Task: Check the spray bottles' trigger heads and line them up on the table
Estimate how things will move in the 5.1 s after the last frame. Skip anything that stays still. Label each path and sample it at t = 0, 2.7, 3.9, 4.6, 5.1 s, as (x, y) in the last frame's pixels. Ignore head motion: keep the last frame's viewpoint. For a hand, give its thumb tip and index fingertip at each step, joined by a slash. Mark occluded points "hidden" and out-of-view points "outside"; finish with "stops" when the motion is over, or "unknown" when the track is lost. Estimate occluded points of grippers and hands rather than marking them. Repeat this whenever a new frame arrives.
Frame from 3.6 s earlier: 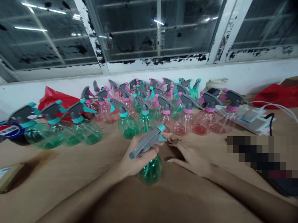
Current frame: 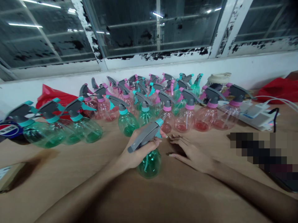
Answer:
green spray bottle with grey trigger head: hidden hidden (102, 134) (106, 129) (105, 128)
green spray bottle with grey trigger head: (127, 120) (127, 120) (127, 120) (126, 123) (125, 132)
right hand: (172, 156)/(170, 143) (172, 155)/(170, 143) (131, 122)/(136, 113) (119, 120)/(128, 112) (114, 131)/(129, 119)

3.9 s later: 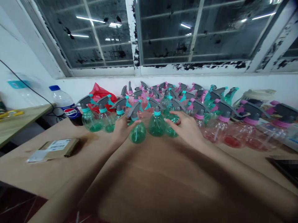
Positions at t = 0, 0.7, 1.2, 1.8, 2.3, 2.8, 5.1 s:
green spray bottle with grey trigger head: (136, 127) (139, 123) (139, 122) stops
green spray bottle with grey trigger head: (157, 121) (156, 121) (157, 129) (164, 173) (173, 162) hidden (181, 154)
left hand: (139, 121)/(135, 120) (142, 116)/(138, 115) (140, 119)/(137, 114) (179, 156)/(174, 137) (179, 147)/(179, 150) unknown
right hand: (167, 120)/(170, 113) (152, 117)/(158, 112) (150, 125)/(160, 118) (151, 208)/(167, 159) (189, 175)/(185, 160) (195, 166)/(190, 153) (196, 166)/(189, 155)

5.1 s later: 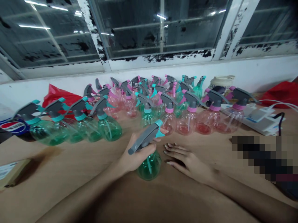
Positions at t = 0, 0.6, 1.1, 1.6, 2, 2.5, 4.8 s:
left hand: (155, 144)/(158, 142) (154, 145)/(161, 143) (154, 147)/(159, 145) (158, 144)/(161, 139) (157, 145)/(162, 137) (153, 146)/(157, 145) unknown

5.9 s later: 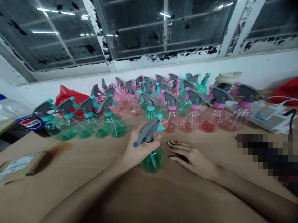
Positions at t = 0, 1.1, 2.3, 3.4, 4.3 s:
green spray bottle with grey trigger head: (151, 151) (126, 136) (134, 122) (132, 119) (132, 119)
green spray bottle with grey trigger head: (151, 113) (151, 113) (159, 140) (160, 165) (162, 148)
left hand: (159, 136)/(157, 131) (125, 135)/(121, 131) (133, 120)/(130, 116) (167, 167)/(156, 138) (139, 139)/(142, 133)
right hand: (173, 160)/(166, 150) (157, 125)/(160, 114) (149, 149)/(167, 127) (152, 190)/(158, 154) (160, 164)/(165, 136)

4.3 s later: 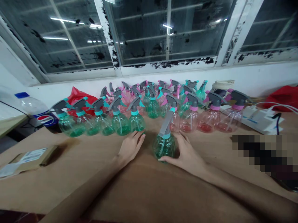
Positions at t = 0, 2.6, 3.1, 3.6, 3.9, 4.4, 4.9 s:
green spray bottle with grey trigger head: (164, 142) (159, 144) stops
left hand: (143, 135)/(146, 131) (164, 136)/(168, 136) (167, 136)/(169, 134) (169, 135)/(170, 133) (168, 135)/(170, 135) (166, 134)/(168, 132) (167, 136)/(169, 133)
right hand: (162, 157)/(167, 133) (180, 151)/(175, 141) stops

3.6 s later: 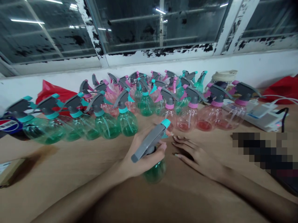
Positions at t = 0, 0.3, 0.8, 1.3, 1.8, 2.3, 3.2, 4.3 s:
left hand: (164, 145)/(166, 141) (163, 144)/(167, 143) (162, 142)/(163, 140) (162, 143)/(164, 139) (164, 147)/(165, 129) unknown

